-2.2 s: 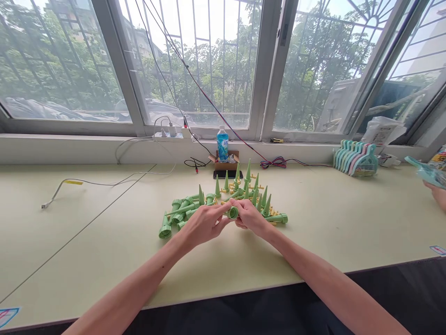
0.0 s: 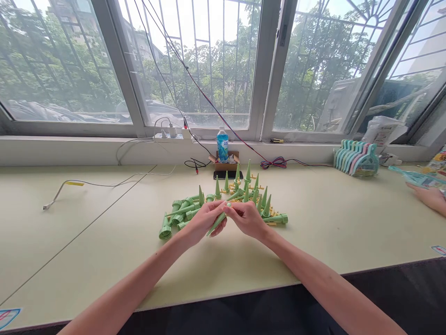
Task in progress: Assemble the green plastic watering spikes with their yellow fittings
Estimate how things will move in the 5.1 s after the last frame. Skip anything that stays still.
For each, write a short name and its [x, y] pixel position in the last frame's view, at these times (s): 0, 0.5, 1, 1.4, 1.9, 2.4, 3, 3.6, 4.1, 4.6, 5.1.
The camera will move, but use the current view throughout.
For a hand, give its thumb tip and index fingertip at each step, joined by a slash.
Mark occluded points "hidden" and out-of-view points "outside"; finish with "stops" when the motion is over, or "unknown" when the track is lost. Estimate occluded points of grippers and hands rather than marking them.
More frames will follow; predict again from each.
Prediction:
left hand: [229, 201]/[230, 215] [230, 203]/[231, 216] [229, 204]/[231, 217] [230, 203]/[230, 216] [230, 201]/[230, 218] [231, 200]/[232, 215] [225, 194]/[225, 215] [228, 198]/[231, 214] [231, 201]/[236, 199] [229, 200]/[236, 197] [232, 209]/[232, 207]
right hand: [225, 208]/[239, 220] [225, 209]/[238, 219] [227, 207]/[233, 220] [226, 207]/[231, 220] [224, 208]/[229, 223] [235, 204]/[233, 222] [234, 206]/[236, 223] [233, 204]/[233, 221] [232, 200]/[232, 215] [231, 200]/[228, 212] [238, 195]/[240, 209]

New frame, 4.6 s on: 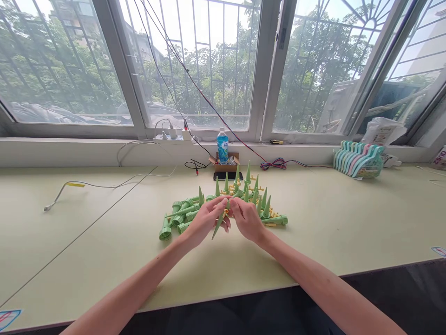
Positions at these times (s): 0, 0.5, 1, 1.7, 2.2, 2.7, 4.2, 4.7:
green plastic watering spike: [221, 220] [227, 223] [226, 235] stops
yellow valve fitting: [226, 213] [233, 214] [231, 226] stops
left hand: [229, 201]/[236, 198] [233, 210]/[232, 209] [230, 219]/[229, 219] [217, 210]/[223, 207] [217, 215]/[224, 210] [217, 217]/[224, 212] [228, 207]/[230, 206] [231, 212]/[231, 205]
right hand: [231, 201]/[228, 213] [238, 197]/[240, 210] [236, 200]/[234, 203] [232, 209]/[226, 207] [230, 211]/[225, 213] [230, 212]/[225, 213] [226, 205]/[226, 211] [229, 204]/[230, 208]

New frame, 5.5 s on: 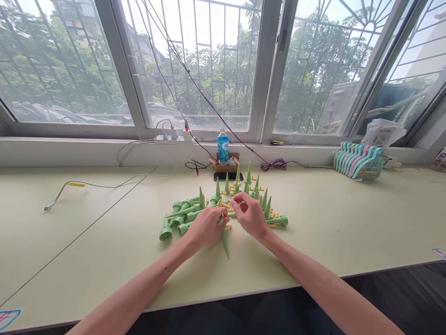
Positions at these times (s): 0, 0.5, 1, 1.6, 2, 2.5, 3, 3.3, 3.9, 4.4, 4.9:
green plastic watering spike: [225, 237] [219, 224] stops
small yellow fitting: [231, 201] [229, 203] [226, 207] stops
left hand: [228, 217]/[225, 223] [223, 207]/[225, 209] [224, 207]/[224, 208] [223, 207]/[224, 208] [223, 207]/[224, 208] [224, 208]/[224, 210] stops
right hand: [233, 201]/[233, 206] [234, 204]/[229, 205] [231, 209]/[224, 213] [231, 211]/[223, 214] [232, 212]/[224, 215] [231, 213]/[224, 216] stops

